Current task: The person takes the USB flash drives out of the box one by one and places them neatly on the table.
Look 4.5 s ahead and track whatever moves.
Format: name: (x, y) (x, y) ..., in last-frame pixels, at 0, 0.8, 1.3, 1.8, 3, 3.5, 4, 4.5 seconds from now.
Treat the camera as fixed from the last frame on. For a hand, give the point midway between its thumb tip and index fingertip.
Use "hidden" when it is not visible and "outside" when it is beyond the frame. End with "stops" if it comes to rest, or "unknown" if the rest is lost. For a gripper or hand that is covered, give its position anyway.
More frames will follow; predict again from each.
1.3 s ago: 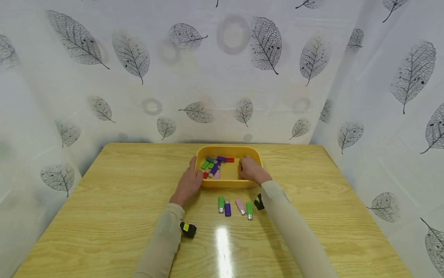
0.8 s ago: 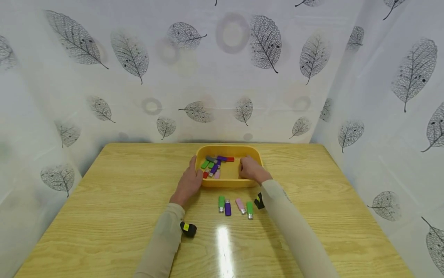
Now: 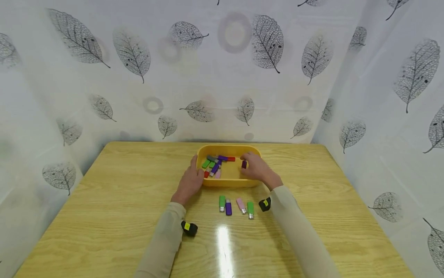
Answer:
magenta-purple USB flash drive: (244, 164) (261, 170) (277, 173) (282, 178) (274, 183) stops
right hand: (241, 165) (258, 170) (274, 173) (280, 177) (271, 181) (271, 171) (267, 169) (260, 170)

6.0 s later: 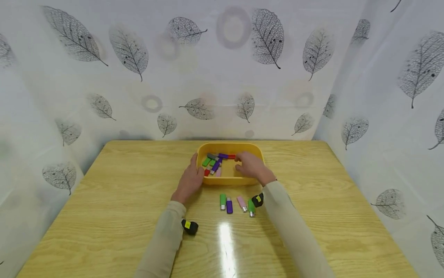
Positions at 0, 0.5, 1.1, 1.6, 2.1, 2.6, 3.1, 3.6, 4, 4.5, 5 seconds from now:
dark violet USB flash drive: (220, 161) (220, 161) (220, 161) (220, 161) (221, 160) (223, 160) (225, 163) (230, 165) (233, 168) (235, 168) (241, 164)
right hand: (235, 165) (227, 163) (226, 167) (222, 165) (220, 165) (223, 167) (225, 168) (228, 168) (230, 173) (233, 174) (241, 171)

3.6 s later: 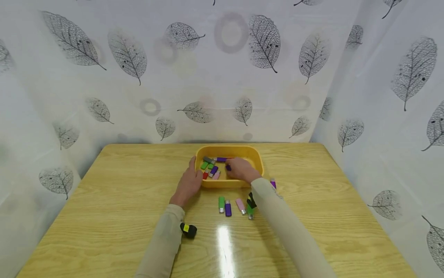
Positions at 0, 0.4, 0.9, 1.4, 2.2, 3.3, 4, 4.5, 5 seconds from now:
dark violet USB flash drive: (228, 168) (231, 171) (233, 170) (239, 166) (268, 179) (270, 196) stops
right hand: (227, 171) (228, 175) (231, 177) (239, 173) (268, 184) (270, 200) (267, 196) (257, 178) (245, 179)

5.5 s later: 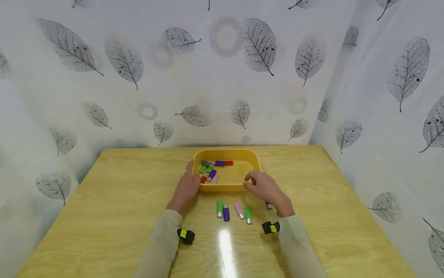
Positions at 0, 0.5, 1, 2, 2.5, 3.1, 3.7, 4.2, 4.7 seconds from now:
pink USB flash drive: (214, 179) (214, 179) (214, 179) (214, 179) (214, 179) hidden hidden (217, 173) (221, 172)
right hand: (244, 183) (244, 183) (243, 183) (225, 177) (208, 174) (207, 176) (212, 179) (214, 178) (218, 176)

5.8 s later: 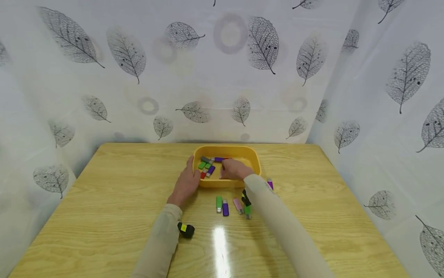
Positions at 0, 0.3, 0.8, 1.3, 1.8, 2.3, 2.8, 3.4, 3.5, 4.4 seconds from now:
pink USB flash drive: (223, 169) (223, 169) (230, 166) (234, 176) (235, 183) (218, 191) (215, 197) (214, 199) (214, 198) (211, 200)
right hand: (221, 176) (221, 175) (228, 169) (232, 178) (232, 184) (217, 192) (215, 202) (214, 204) stops

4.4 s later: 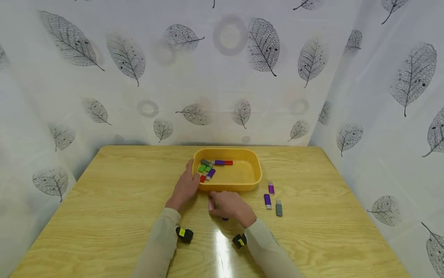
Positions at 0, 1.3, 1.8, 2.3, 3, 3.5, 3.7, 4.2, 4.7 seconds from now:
right hand: (212, 209) (209, 209) (207, 203) (216, 182) (216, 176) (212, 177) (212, 178) (213, 175) (209, 174)

